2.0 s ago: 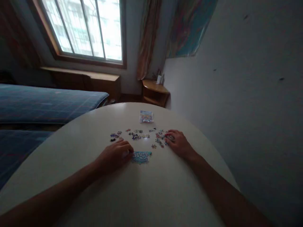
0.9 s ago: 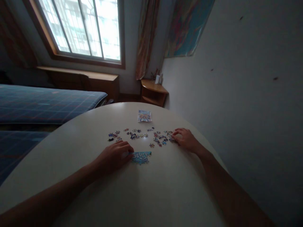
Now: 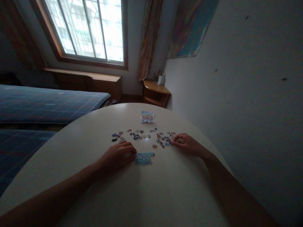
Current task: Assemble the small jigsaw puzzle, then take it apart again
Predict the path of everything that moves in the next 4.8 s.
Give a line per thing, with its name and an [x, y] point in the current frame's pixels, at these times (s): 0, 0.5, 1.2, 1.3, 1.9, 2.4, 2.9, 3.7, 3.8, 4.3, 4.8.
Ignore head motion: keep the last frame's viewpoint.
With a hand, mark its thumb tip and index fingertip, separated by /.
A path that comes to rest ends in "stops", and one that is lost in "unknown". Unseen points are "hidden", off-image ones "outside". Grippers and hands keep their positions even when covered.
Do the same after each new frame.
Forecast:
small bluish jigsaw piece: hidden hidden hidden hidden hidden hidden hidden [129, 155] [129, 155] [129, 157] [136, 160]
small dark patterned jigsaw piece: [174, 143] [180, 144] stops
left hand: [133, 155]/[135, 156] [133, 150]/[136, 139] [128, 142]/[130, 140] [128, 142]/[130, 140] [134, 147]/[140, 137] [135, 149]/[141, 140] [130, 151]/[132, 153] [129, 160]/[131, 154] [129, 160]/[129, 155] [128, 159]/[130, 157] [136, 163]/[137, 163]
right hand: [172, 142]/[173, 143] [179, 136]/[178, 135] [179, 137]/[178, 138] [178, 137]/[178, 138] [165, 139]/[164, 138] [151, 161]/[144, 152] [155, 165]/[149, 156] stops

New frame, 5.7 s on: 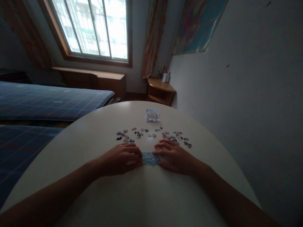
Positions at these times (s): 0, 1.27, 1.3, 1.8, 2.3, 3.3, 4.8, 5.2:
partly assembled blue jigsaw puzzle: [151, 158] [151, 158] [151, 158] [151, 157] [151, 155] [150, 155] [148, 155] [147, 154]
small dark multicolored jigsaw piece: hidden [124, 140] [124, 140] [134, 166] [143, 162] [150, 162] [141, 162] [141, 161]
left hand: [140, 164]/[141, 165] [124, 141]/[125, 141] [124, 141]/[125, 142] [133, 164]/[134, 165] [141, 162]/[144, 164] [150, 164]/[148, 166] [138, 159]/[139, 156] [140, 157]/[144, 152]
right hand: [160, 164]/[153, 154] [159, 164]/[153, 153] [160, 165]/[153, 153] [159, 163]/[153, 152] [157, 160]/[152, 150] [156, 164]/[153, 159] [152, 172]/[143, 164] [152, 176]/[143, 165]

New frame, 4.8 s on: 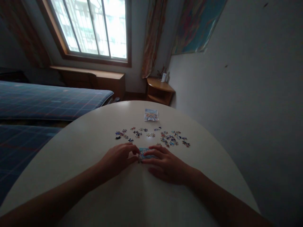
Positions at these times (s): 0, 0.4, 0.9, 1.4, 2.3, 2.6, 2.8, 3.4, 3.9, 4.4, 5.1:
partly assembled blue jigsaw puzzle: [147, 154] [146, 153] [146, 153] [151, 154] [151, 158] [151, 158] [151, 158] [152, 161] [152, 161] [151, 157] [147, 153]
left hand: [137, 158]/[138, 155] [139, 155]/[143, 151] [139, 157]/[144, 153] [139, 163]/[145, 163] [141, 167]/[145, 164] [141, 167]/[145, 164] [140, 167]/[145, 163] [141, 171]/[145, 167] [141, 170]/[145, 167] [140, 166]/[144, 163] [139, 160]/[142, 151]
right hand: [151, 171]/[142, 163] [150, 175]/[142, 164] [150, 178]/[141, 163] [164, 147]/[160, 141] [164, 145]/[159, 141] [168, 138]/[169, 129] [168, 138]/[170, 131] [170, 137]/[167, 131] [167, 141]/[165, 138] [174, 137]/[170, 136] [180, 135]/[178, 134]

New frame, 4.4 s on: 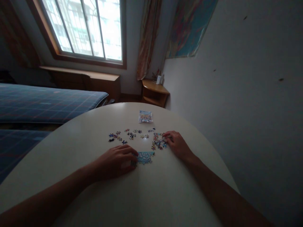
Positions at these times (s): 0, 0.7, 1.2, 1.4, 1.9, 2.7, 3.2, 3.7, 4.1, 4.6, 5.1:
partly assembled blue jigsaw puzzle: [144, 158] [141, 154] [141, 158] [141, 158] [141, 158] [142, 159] [141, 159] [140, 161] [141, 160] [142, 154] [141, 150]
small yellow jigsaw piece: [143, 136] [143, 136] [143, 136] [143, 136] [143, 136] [143, 136] [142, 136] [144, 141] [150, 146] [154, 151] [147, 162]
left hand: [133, 168]/[137, 164] [132, 162]/[136, 152] [130, 166]/[137, 152] [130, 167]/[137, 154] [133, 167]/[139, 158] [133, 169]/[138, 163] [132, 169]/[137, 164] [131, 172]/[135, 166] [132, 172]/[136, 165] [132, 166]/[136, 160] [131, 160]/[137, 155]
right hand: [167, 137]/[163, 137] [173, 136]/[171, 135] [172, 136]/[170, 135] [172, 136]/[170, 135] [172, 136]/[170, 135] [171, 136]/[169, 135] [145, 148]/[143, 137] [147, 147]/[143, 142] [151, 150]/[150, 148] [159, 153]/[157, 151] [150, 166]/[149, 162]

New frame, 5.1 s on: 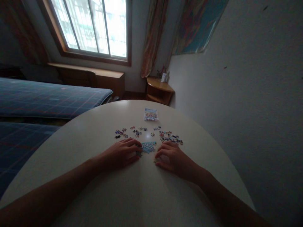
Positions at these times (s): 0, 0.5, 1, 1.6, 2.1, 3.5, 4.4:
small yellow jigsaw piece: [156, 160] [145, 158] [143, 159] [141, 157] stops
small yellow-orange jigsaw piece: [152, 134] [152, 134] [152, 134] [153, 134] [155, 139] [158, 150] [157, 154]
left hand: [137, 157]/[143, 152] [139, 161]/[145, 156] [138, 161]/[143, 156] [139, 160]/[145, 160] [136, 162]/[142, 160] [133, 160]/[137, 155] [133, 159]/[137, 155]
right hand: [157, 164]/[156, 160] [147, 160]/[144, 156] [148, 161]/[144, 159] [158, 147]/[153, 135] [160, 146]/[155, 132] [163, 151]/[155, 138] [160, 156]/[152, 141]

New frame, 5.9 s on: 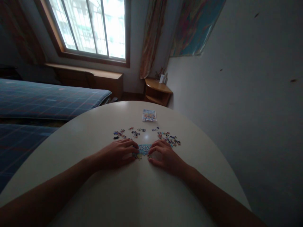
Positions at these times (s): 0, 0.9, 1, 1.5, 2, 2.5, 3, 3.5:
left hand: [134, 159]/[139, 154] [134, 158]/[140, 154] [134, 159]/[140, 154] [134, 159]/[140, 155] [131, 145]/[136, 141] [130, 142]/[133, 136] [131, 145]/[137, 136] [132, 142]/[135, 137]
right hand: [150, 160]/[149, 155] [159, 152]/[155, 149] [164, 145]/[159, 143] [161, 144]/[157, 139] stops

